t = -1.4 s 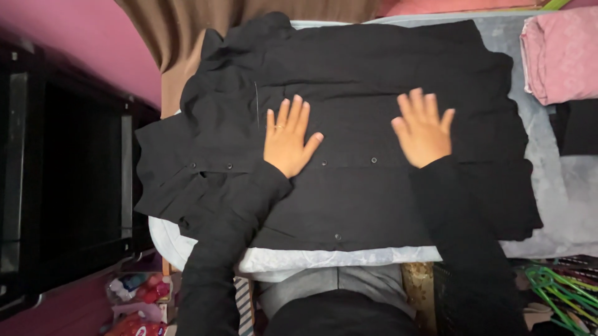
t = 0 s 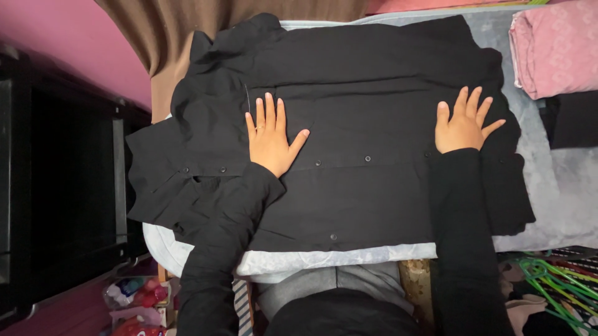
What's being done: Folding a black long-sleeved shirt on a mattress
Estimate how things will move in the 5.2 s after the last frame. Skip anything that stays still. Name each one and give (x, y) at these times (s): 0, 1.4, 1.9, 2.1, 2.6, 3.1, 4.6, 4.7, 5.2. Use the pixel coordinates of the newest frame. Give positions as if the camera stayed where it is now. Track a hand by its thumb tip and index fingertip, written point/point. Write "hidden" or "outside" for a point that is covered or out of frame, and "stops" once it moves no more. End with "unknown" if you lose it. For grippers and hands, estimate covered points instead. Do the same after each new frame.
black long-sleeved shirt: (335, 140) (335, 140) (335, 140) (331, 144) (330, 155) (328, 153) (327, 170) (327, 168) (326, 176)
left hand: (306, 131)/(278, 99) (295, 131)/(271, 102) (233, 93)/(203, 65) (223, 90)/(207, 70) (207, 153)/(209, 143) (194, 117)/(194, 108) (262, 201)/(259, 190) (238, 210)/(232, 207) (207, 173)/(188, 177)
right hand: (443, 105)/(468, 88) (442, 104)/(471, 88) (441, 105)/(470, 87) (441, 105)/(469, 87) (430, 92)/(434, 67) (390, 74)/(360, 50) (446, 183)/(444, 163) (453, 181)/(449, 163) (448, 152)/(468, 139)

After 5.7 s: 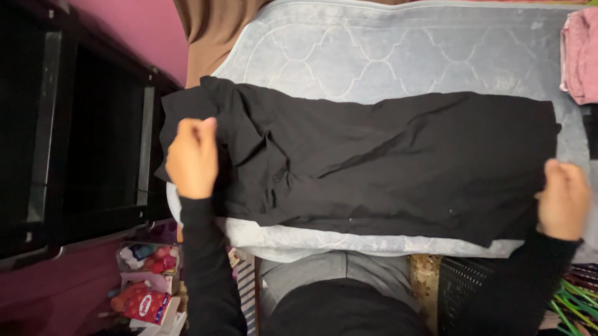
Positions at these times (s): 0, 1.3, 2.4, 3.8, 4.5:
black long-sleeved shirt: (360, 166) (350, 159) (350, 159) (361, 162) (384, 126)
left hand: (208, 120)/(202, 131) (319, 137)/(308, 103) (224, 86)/(199, 70) (317, 111)/(304, 95) (298, 89)/(284, 72)
right hand: (546, 167)/(545, 179) (392, 150)/(399, 119) (370, 127)/(369, 100) (465, 108)/(478, 86) (489, 124)/(510, 111)

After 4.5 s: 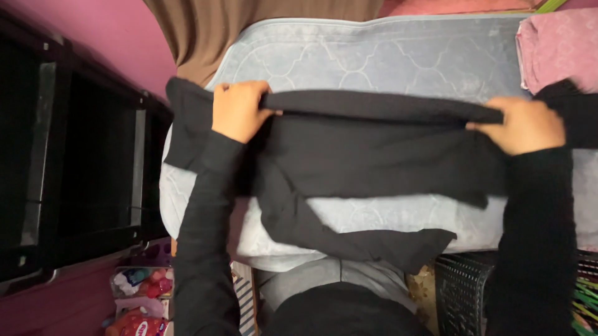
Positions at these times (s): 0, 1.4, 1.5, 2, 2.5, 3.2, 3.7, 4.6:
black long-sleeved shirt: (364, 145) (354, 134) (354, 134) (343, 133) (341, 129) (348, 132) (352, 136) (357, 133)
left hand: (279, 115)/(264, 99) (329, 148)/(323, 113) (310, 144)/(305, 112) (254, 118)/(255, 109) (248, 120)/(244, 120) (228, 115)/(223, 116) (295, 148)/(288, 129) (234, 129)/(228, 119)
right hand: (463, 135)/(481, 121) (366, 159)/(366, 153) (342, 188)/(346, 183) (367, 133)/(367, 134) (376, 161)/(391, 153) (454, 134)/(460, 110) (452, 136)/(457, 109) (526, 113)/(525, 109)

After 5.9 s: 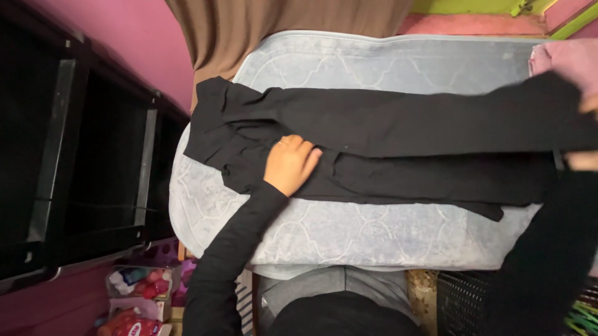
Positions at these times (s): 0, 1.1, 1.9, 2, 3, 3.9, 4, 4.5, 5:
black long-sleeved shirt: (374, 147) (402, 146) (402, 146) (402, 146) (402, 146) (402, 146) (402, 146) (387, 149) (377, 152)
left hand: (318, 155)/(309, 151) (353, 143)/(348, 115) (275, 118)/(250, 96) (271, 132)/(247, 106) (229, 213)/(223, 173) (381, 177)/(383, 147) stops
right hand: (572, 125)/(578, 112) (359, 145)/(362, 119) (468, 129)/(481, 111) (468, 127)/(481, 110) (469, 158)/(469, 144) (515, 139)/(537, 141) (521, 139)/(541, 140) (524, 140)/(520, 146) (516, 139)/(525, 146)

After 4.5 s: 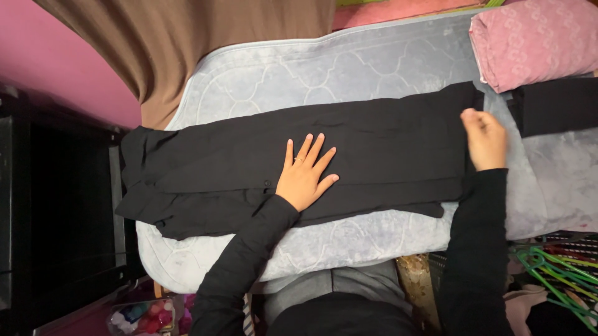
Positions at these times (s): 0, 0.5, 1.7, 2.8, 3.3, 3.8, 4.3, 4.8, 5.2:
left hand: (337, 178)/(332, 149) (336, 179)/(332, 149) (336, 180)/(332, 151) (334, 179)/(330, 150) (332, 180)/(329, 151) (330, 178)/(324, 149) (274, 153)/(252, 128) (197, 159)/(161, 146) (149, 175)/(96, 185)
right hand: (468, 113)/(467, 119) (461, 114)/(470, 119) (472, 99)/(472, 80) (488, 157)/(493, 148) (471, 179)/(485, 163) (439, 142)/(456, 125) (289, 154)/(285, 128) (303, 151)/(303, 124) (261, 199)/(250, 169)

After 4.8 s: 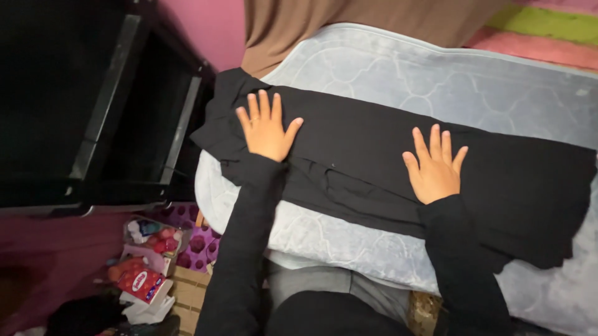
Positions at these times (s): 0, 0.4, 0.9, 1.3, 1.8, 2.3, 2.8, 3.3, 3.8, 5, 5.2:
black long-sleeved shirt: (385, 168) (385, 168) (396, 169) (433, 177) (444, 178) (445, 176) (445, 176) (445, 176) (445, 176) (463, 181) (477, 185)
left hand: (299, 120)/(274, 94) (255, 116)/(209, 106) (242, 126)/(234, 118) (353, 178)/(360, 165) (355, 158)/(349, 121) (345, 154)/(339, 118) (356, 144)/(343, 98) (365, 136)/(357, 100) (346, 116)/(326, 89) (341, 149)/(332, 102) (368, 159)/(371, 110)
right hand: (405, 155)/(417, 129) (348, 183)/(350, 151) (346, 185)/(347, 153) (351, 184)/(354, 158) (368, 182)/(364, 157) (360, 179)/(364, 146) (361, 176)/(366, 144) (361, 175)/(369, 143) (359, 175)/(367, 143) (364, 175)/(369, 144) (366, 176)/(370, 153)

